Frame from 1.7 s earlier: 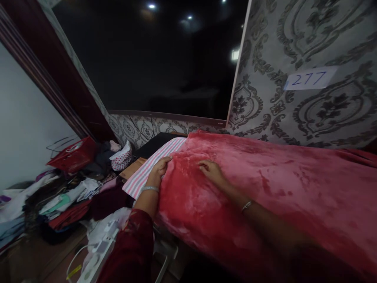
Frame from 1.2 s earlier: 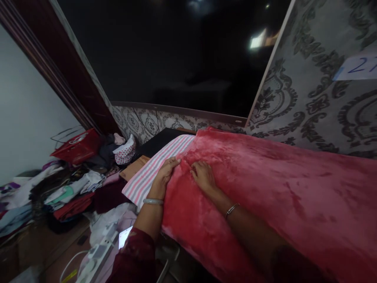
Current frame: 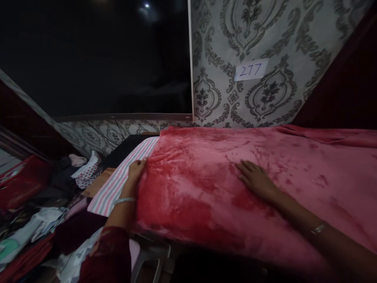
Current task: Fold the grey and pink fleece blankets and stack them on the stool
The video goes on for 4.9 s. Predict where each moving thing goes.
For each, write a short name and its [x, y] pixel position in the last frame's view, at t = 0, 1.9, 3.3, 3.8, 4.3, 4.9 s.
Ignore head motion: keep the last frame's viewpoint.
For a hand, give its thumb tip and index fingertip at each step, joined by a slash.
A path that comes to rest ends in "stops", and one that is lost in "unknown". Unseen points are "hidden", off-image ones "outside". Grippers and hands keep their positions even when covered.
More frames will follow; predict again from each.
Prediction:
pink fleece blanket: [265, 189] [280, 179] [280, 179] [280, 179] [280, 179] [300, 196]
left hand: [147, 159]/[145, 165] [181, 145]/[180, 142] unknown
right hand: [238, 174]/[235, 165] [261, 175]/[258, 166] outside/[376, 165] [364, 165]/[357, 152] [370, 169]/[363, 163] [260, 171]/[259, 171]

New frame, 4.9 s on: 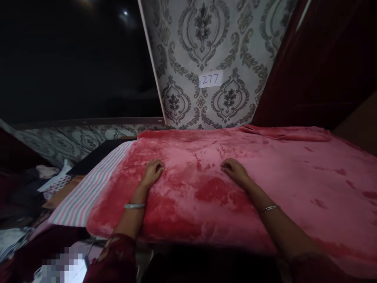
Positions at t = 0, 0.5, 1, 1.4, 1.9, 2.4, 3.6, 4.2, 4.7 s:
pink fleece blanket: [244, 185] [237, 180] [234, 180] [233, 182] [227, 179] [234, 184] [241, 196] [236, 207] [241, 212]
left hand: [164, 167]/[164, 168] [160, 163]/[162, 166] [158, 162]/[160, 164] [157, 160]/[159, 159] [168, 167]/[165, 167] [169, 166]/[166, 168] [155, 181]/[157, 175] [141, 148]/[141, 151] [153, 137]/[142, 144]
right hand: [223, 168]/[222, 168] [225, 164]/[225, 167] [226, 163]/[225, 166] [219, 169]/[218, 166] [224, 164]/[224, 166] [224, 163]/[224, 166] [239, 169]/[238, 171] [239, 151]/[240, 153] [237, 140]/[238, 144]

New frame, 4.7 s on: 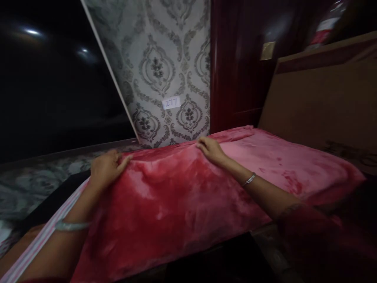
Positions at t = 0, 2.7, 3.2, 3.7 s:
pink fleece blanket: [203, 189] [211, 170] [184, 158] [201, 166]
left hand: [131, 156]/[121, 165] [163, 162]/[171, 153] unknown
right hand: [197, 144]/[198, 146] [287, 116]/[285, 115] [338, 54]/[331, 60] [289, 83]/[282, 85]

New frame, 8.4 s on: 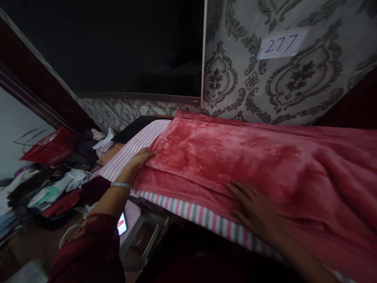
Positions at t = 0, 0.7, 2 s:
pink fleece blanket: [274, 177] [266, 177] [265, 177]
left hand: [161, 151]/[158, 150] [150, 155]/[144, 155] [150, 151]/[143, 153]
right hand: [234, 206]/[227, 187] [233, 198]/[228, 195] [236, 191]/[233, 195]

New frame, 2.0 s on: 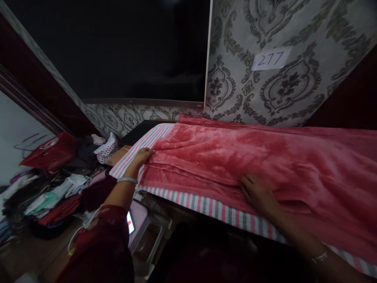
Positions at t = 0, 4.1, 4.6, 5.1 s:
pink fleece blanket: [265, 169] [249, 163] [242, 164] [239, 163]
left hand: [158, 152]/[152, 154] [171, 124]/[170, 123] [171, 130]/[169, 133] [158, 153]/[153, 153]

